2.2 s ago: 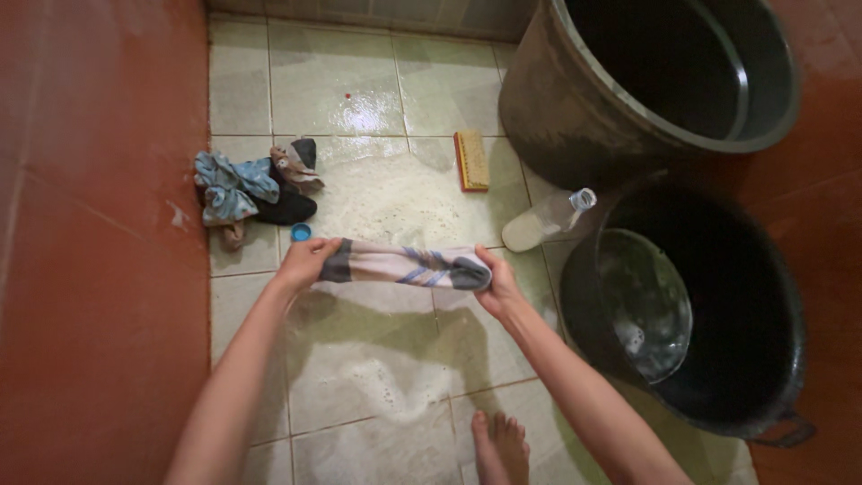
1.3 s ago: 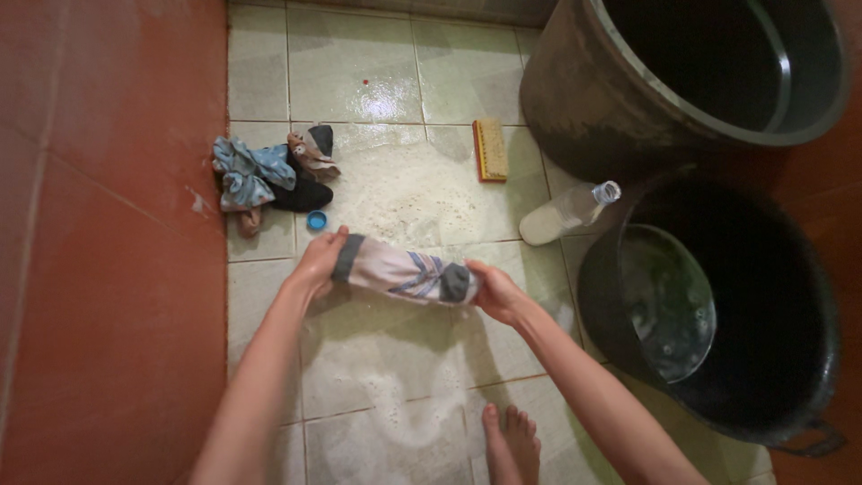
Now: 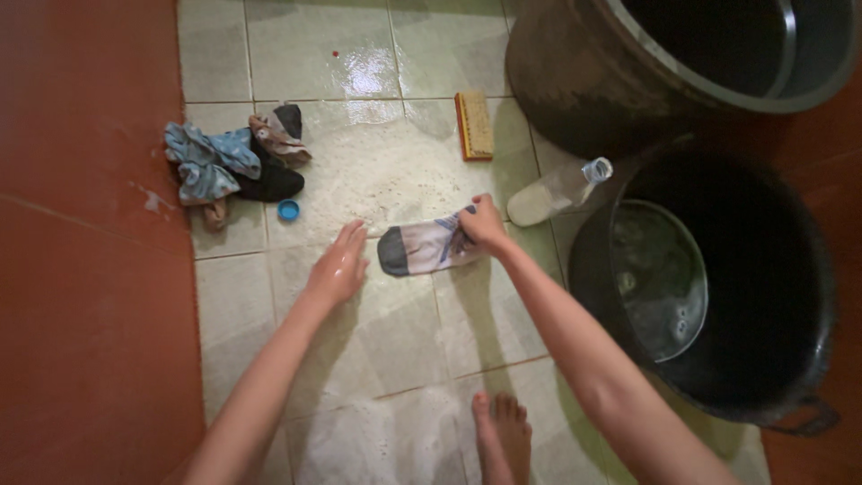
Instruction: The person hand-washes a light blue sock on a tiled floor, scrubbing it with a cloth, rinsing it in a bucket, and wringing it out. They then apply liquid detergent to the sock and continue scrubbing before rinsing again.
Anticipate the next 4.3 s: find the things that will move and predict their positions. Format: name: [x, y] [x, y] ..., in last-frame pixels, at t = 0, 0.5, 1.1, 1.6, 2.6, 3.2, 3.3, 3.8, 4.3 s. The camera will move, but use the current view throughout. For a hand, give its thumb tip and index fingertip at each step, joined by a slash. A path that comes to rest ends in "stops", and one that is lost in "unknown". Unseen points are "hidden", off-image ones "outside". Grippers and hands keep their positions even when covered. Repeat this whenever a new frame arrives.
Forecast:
light sock with blue stripes and gray toe: [431, 245] [407, 229] [392, 230] stops
clear plastic detergent bottle: [556, 193] [556, 193] [556, 193] [511, 181] [483, 240] stops
left hand: [364, 266]/[367, 232] [376, 284]/[384, 248] [363, 287]/[376, 254] [359, 289]/[369, 256] [301, 235]/[294, 231] [300, 231]/[279, 201] [300, 229]/[279, 200] [304, 221]/[279, 205] [299, 220]/[279, 205]
right hand: [465, 213]/[478, 200] [446, 217]/[452, 181] [517, 221]/[573, 223] [495, 198]/[520, 149] [442, 259]/[401, 198] [443, 256]/[397, 197] [445, 257]/[394, 200] [442, 260]/[391, 204] [444, 251]/[393, 198]

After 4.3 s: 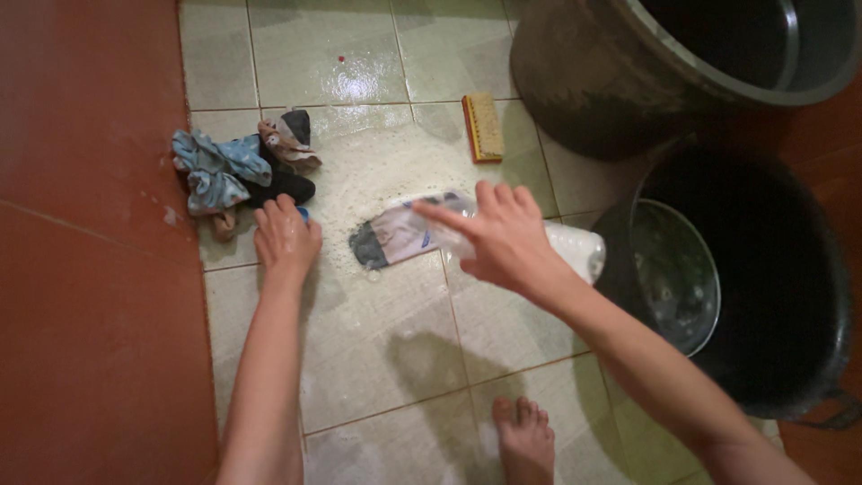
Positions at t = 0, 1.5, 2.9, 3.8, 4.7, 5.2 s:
clear plastic detergent bottle: [509, 237] [510, 225] [601, 235] [565, 235] [496, 238] [494, 248]
blue bottle cap: [302, 213] [298, 207] [305, 188] [327, 201] [386, 188] [462, 211]
left hand: [310, 222]/[290, 206] [308, 212]/[283, 199] [319, 190]/[295, 175] [320, 183]/[333, 194] [374, 171]/[388, 185] [469, 201]/[454, 213]
right hand: [467, 252]/[417, 197] [466, 249]/[408, 202] [540, 243]/[503, 180] [521, 243]/[470, 191] [476, 265]/[485, 192] [481, 259]/[495, 204]

